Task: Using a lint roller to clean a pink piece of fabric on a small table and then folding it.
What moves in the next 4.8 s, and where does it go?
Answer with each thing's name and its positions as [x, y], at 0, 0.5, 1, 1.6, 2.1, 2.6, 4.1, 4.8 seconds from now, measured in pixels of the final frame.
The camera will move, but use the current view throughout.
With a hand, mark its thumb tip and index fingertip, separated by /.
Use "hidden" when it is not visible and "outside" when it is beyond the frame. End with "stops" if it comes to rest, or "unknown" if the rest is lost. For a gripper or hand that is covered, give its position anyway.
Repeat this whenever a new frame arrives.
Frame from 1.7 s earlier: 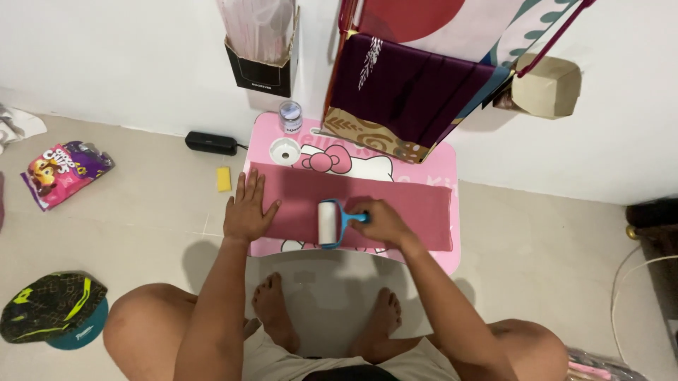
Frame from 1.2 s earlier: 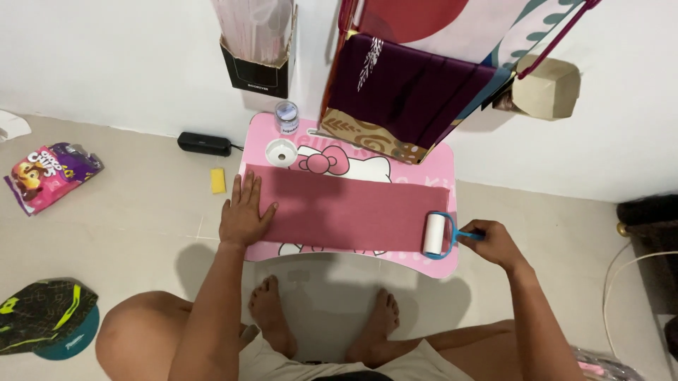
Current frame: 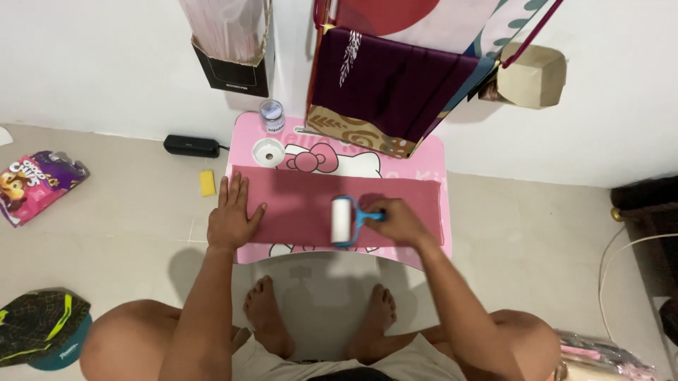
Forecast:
blue lint roller with white roll: [349, 220] [439, 234] [362, 212] [218, 218] [281, 203] [216, 188] [333, 184] [310, 218]
left hand: [265, 205]/[247, 181] [264, 203]/[245, 179] [399, 257]/[385, 224] [367, 228]/[376, 210] [374, 217]/[382, 212] [380, 228]/[367, 204] [272, 189]/[260, 167] [276, 189]/[261, 167]
right hand: [360, 223]/[361, 213] [457, 240]/[457, 232] [389, 221]/[386, 206] [237, 224]/[233, 212] [302, 207]/[298, 195] [238, 190]/[231, 180] [350, 189]/[350, 180] [324, 218]/[326, 207]

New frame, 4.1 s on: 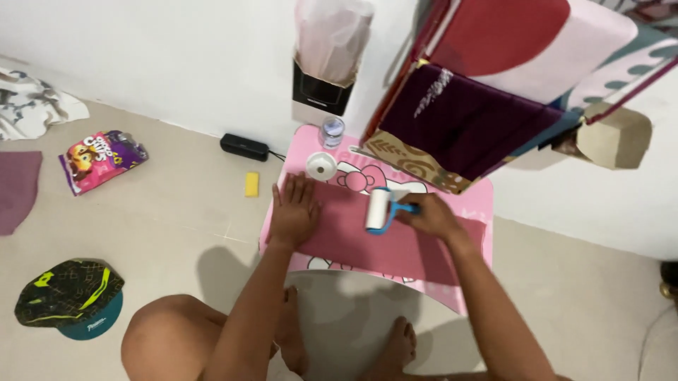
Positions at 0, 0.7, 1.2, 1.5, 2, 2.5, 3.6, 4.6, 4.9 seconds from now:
blue lint roller with white roll: [383, 210] [356, 239] [474, 269] [480, 260] [655, 144] [602, 155] stops
pink fabric with floral trim: [379, 233] [379, 233] [379, 233] [379, 233] [377, 237] [375, 236] [378, 234] [411, 238] [420, 235]
left hand: [319, 203]/[311, 181] [323, 204]/[312, 181] [323, 204]/[310, 181] [317, 204]/[307, 180] [296, 202]/[279, 195] [299, 196]/[281, 199] [292, 190]/[285, 192] [429, 183]/[430, 189] [481, 238]/[478, 225]
right hand: [399, 217]/[399, 208] [370, 242]/[372, 231] [487, 277]/[488, 272] [504, 281]/[502, 265] [647, 186]/[662, 171] [598, 185]/[622, 173] [366, 208]/[376, 193] [414, 203]/[406, 198] [469, 226]/[459, 224]

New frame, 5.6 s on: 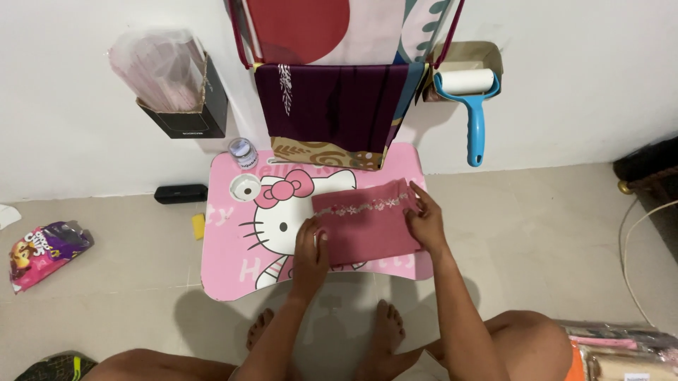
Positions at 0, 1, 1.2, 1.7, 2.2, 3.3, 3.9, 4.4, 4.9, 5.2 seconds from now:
blue lint roller with white roll: [469, 92] [469, 92] [469, 92] [469, 92] [469, 92] [469, 92] [469, 92] [469, 92] [471, 87] [453, 162]
pink fabric with floral trim: [367, 223] [372, 224] [372, 223] [368, 217] [367, 226] [368, 225] [329, 220] [335, 225] stops
left hand: [325, 237]/[323, 225] [348, 232]/[334, 208] [361, 265]/[339, 223] [340, 262]/[335, 230] [337, 262]/[329, 235] [349, 236]/[338, 206] [344, 271]/[308, 246] [357, 288]/[333, 255] [354, 281]/[340, 274] [330, 269]/[332, 276]
right hand: [407, 213]/[411, 182] [418, 217]/[427, 193] [418, 212]/[418, 190] [399, 196]/[397, 177] [412, 217]/[416, 203] [366, 215]/[378, 194] [336, 237]/[342, 220] [426, 183]/[428, 173] [470, 117]/[485, 92] [451, 200]/[464, 176]

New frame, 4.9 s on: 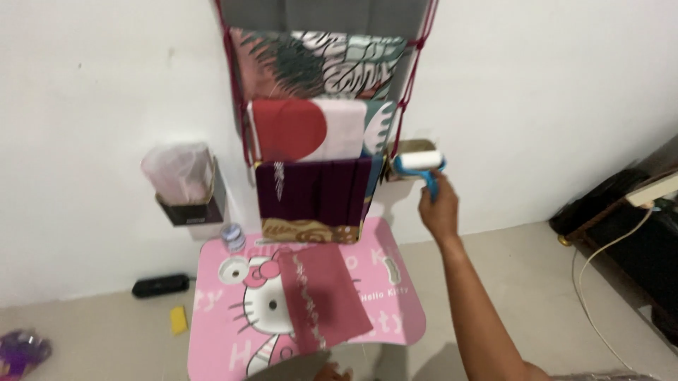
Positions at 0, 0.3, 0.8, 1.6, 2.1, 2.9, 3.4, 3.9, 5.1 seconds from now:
blue lint roller with white roll: [422, 167] [420, 224] [316, 312] [336, 330] [317, 256] [340, 261] [338, 310] [339, 258] [416, 166]
pink fabric with floral trim: [323, 297] [323, 297] [323, 297] [323, 297] [323, 297] [323, 297] [323, 297] [306, 307] [281, 306]
left hand: [346, 359]/[330, 353] [322, 342]/[324, 352] [321, 343]/[325, 348] [333, 345]/[336, 347] [329, 344]/[334, 344] [343, 348]/[346, 349] [342, 348]/[347, 353] [305, 356]/[306, 358] [335, 355]/[319, 320]
right hand: [426, 189]/[433, 170] [424, 255]/[429, 233] [319, 334]/[316, 314] [342, 350]/[338, 327] [324, 273]/[319, 263] [345, 277]/[341, 266] [346, 334]/[340, 310] [345, 275]/[347, 258] [422, 185]/[427, 174]

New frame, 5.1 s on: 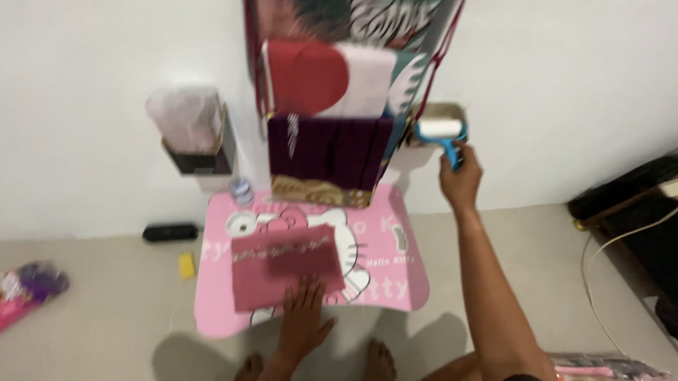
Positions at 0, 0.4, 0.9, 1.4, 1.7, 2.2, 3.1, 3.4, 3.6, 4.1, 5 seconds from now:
pink fabric with floral trim: [286, 267] [291, 272] [318, 288] [313, 294] [309, 289] [295, 282] [293, 282] [288, 282] [287, 283] [290, 279] [314, 262]
left hand: [337, 318]/[323, 283] [332, 316]/[330, 283] [341, 329]/[352, 319] [314, 341]/[330, 324] [294, 323]/[301, 303] [262, 291]/[268, 288] [259, 285]/[255, 288] [257, 288]/[246, 289] [278, 293]/[279, 281] [290, 285]/[278, 266] [325, 295]/[308, 272]
right hand: [445, 156]/[453, 144] [448, 200]/[463, 186] [381, 312]/[355, 269] [366, 324]/[331, 295] [367, 319]/[340, 295] [330, 280]/[326, 279] [321, 274]/[326, 269] [323, 271]/[330, 259] [301, 279]/[298, 261] [296, 284]/[297, 260] [385, 244]/[389, 229]

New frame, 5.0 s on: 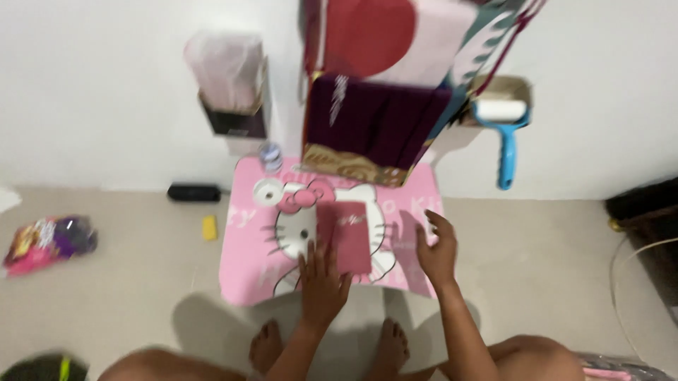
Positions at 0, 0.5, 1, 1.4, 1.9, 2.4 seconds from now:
blue lint roller with white roll: [502, 119] [506, 117] [508, 160] [364, 253] [356, 207] [334, 229]
left hand: [352, 272]/[336, 247] [316, 255]/[342, 251] [369, 296]/[363, 266] [358, 296]/[359, 268] stops
right hand: [420, 226]/[426, 211] [496, 152]/[523, 135] [499, 197]/[513, 178] [366, 273]/[370, 256] [364, 228]/[364, 211] [333, 255]/[335, 236]

